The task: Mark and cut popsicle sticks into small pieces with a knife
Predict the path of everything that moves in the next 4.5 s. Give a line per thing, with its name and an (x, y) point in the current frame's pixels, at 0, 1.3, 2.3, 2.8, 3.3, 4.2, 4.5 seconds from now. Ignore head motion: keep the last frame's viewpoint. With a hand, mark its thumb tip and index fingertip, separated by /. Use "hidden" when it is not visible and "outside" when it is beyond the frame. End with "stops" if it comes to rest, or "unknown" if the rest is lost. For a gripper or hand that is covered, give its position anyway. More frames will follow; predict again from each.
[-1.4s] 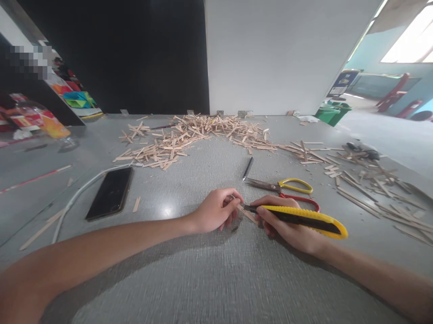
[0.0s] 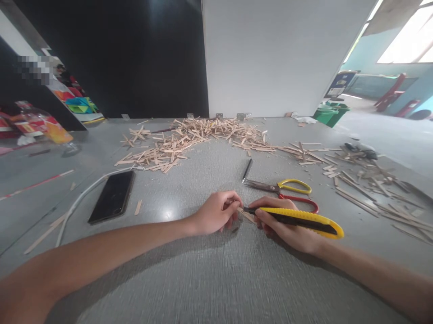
yellow and black utility knife: (295, 219) (299, 223) (292, 229) (292, 227) (294, 226) (290, 220) (289, 218)
right hand: (254, 211)/(250, 212) (256, 210)/(254, 218) (251, 217)/(251, 224) (252, 217)/(255, 227) (252, 215)/(251, 222) (249, 212)/(258, 228) (249, 211)/(261, 229)

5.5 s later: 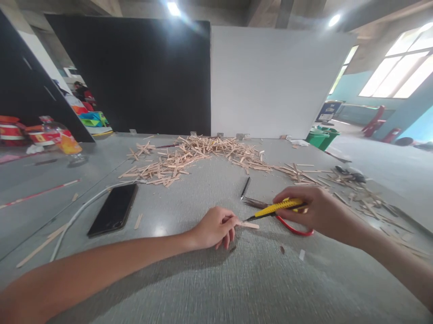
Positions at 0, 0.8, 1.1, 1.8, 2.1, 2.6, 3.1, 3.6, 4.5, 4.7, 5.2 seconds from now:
yellow and black utility knife: (276, 208) (276, 242) (270, 229) (272, 221) (269, 221) (266, 220) (265, 216) (266, 219) (271, 234) (270, 236) (275, 235)
wooden popsicle stick: (247, 225) (249, 237) (245, 232) (243, 223) (242, 223) (242, 224) (242, 223) (242, 225) (244, 207) stops
left hand: (240, 221)/(238, 232) (241, 230)/(235, 240) (238, 228)/(232, 239) (234, 225)/(233, 238) (235, 227)/(232, 238) (234, 227)/(232, 239) (235, 226)/(232, 239) (235, 227)/(232, 239) (234, 215)/(237, 230) (232, 217)/(236, 232) (232, 221)/(231, 237)
right hand: (276, 209)/(274, 206) (270, 239)/(274, 246) (268, 230)/(266, 238) (263, 225)/(265, 227) (269, 221)/(268, 228) (268, 217)/(267, 222) (266, 217)/(267, 222) (266, 218)/(265, 223) (268, 238)/(262, 221) (266, 238)/(260, 221) (264, 234)/(261, 214)

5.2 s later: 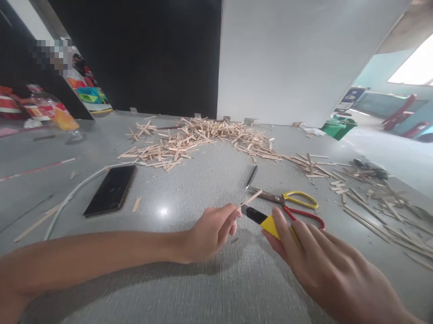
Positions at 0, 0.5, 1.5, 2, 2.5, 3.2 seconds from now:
yellow and black utility knife: (288, 235) (295, 213) (291, 211) (280, 236) (265, 244) (282, 243)
wooden popsicle stick: (251, 199) (254, 203) (246, 194) (239, 192) (241, 194) (242, 198)
left hand: (237, 213)/(235, 230) (239, 217)/(242, 228) (236, 210)/(243, 218) (241, 209)/(236, 226) (239, 210)/(232, 227) (240, 214)/(233, 229)
right hand: (275, 232)/(272, 209) (282, 219)/(276, 200) (276, 214)/(274, 198) (265, 218)/(273, 249) (258, 230)/(262, 259) (260, 228)/(265, 254)

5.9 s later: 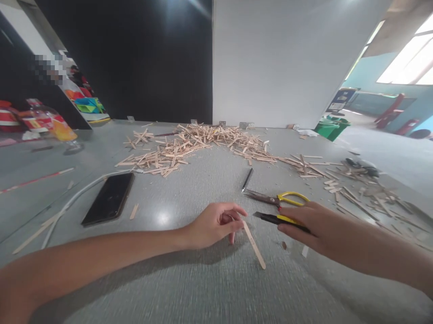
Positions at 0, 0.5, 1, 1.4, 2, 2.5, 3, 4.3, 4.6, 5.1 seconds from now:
yellow and black utility knife: hidden (286, 232) (278, 227) (275, 230) stops
wooden popsicle stick: (253, 244) (247, 226) stops
left hand: (248, 225)/(247, 221) (238, 224)/(242, 222) (237, 216)/(230, 231) stops

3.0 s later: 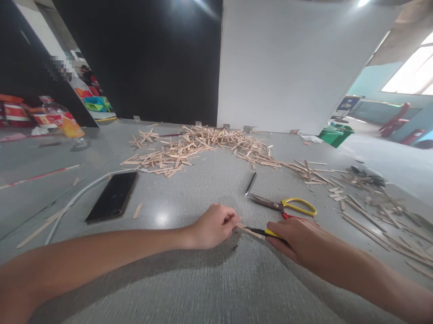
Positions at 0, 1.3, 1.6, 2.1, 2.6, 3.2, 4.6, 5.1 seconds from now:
yellow and black utility knife: (277, 236) (278, 236) (278, 236) (278, 237) (278, 236) (278, 236) (278, 243) (279, 246)
left hand: (241, 219)/(232, 234) (241, 219)/(234, 235) (241, 219)/(232, 235) (242, 219)/(233, 235) (241, 218)/(233, 234) (241, 219)/(233, 235) (240, 230)/(230, 244) (242, 227)/(232, 243)
right hand: (268, 237)/(282, 249) (268, 238)/(284, 251) (269, 237)/(283, 250) (269, 238)/(283, 251) (270, 237)/(281, 249) (271, 238)/(276, 247) (278, 240)/(273, 247) (284, 241)/(273, 248)

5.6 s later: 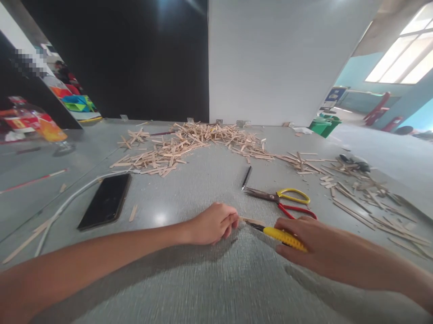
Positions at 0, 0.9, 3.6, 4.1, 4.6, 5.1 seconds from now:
yellow and black utility knife: (280, 236) (266, 243) (297, 253) (283, 237) (294, 245) (298, 245)
wooden popsicle stick: (251, 221) (245, 210) (254, 211) (248, 199) (253, 202) (249, 205)
left hand: (238, 220)/(233, 233) (237, 214)/(233, 228) (238, 221)/(236, 233) (236, 209)/(237, 220) (242, 214)/(243, 224) (238, 215)/(241, 222)
right hand: (279, 241)/(286, 241) (258, 239)/(268, 253) (270, 254)/(267, 253) (261, 238)/(259, 240) (268, 241)/(265, 242) (263, 234)/(274, 249)

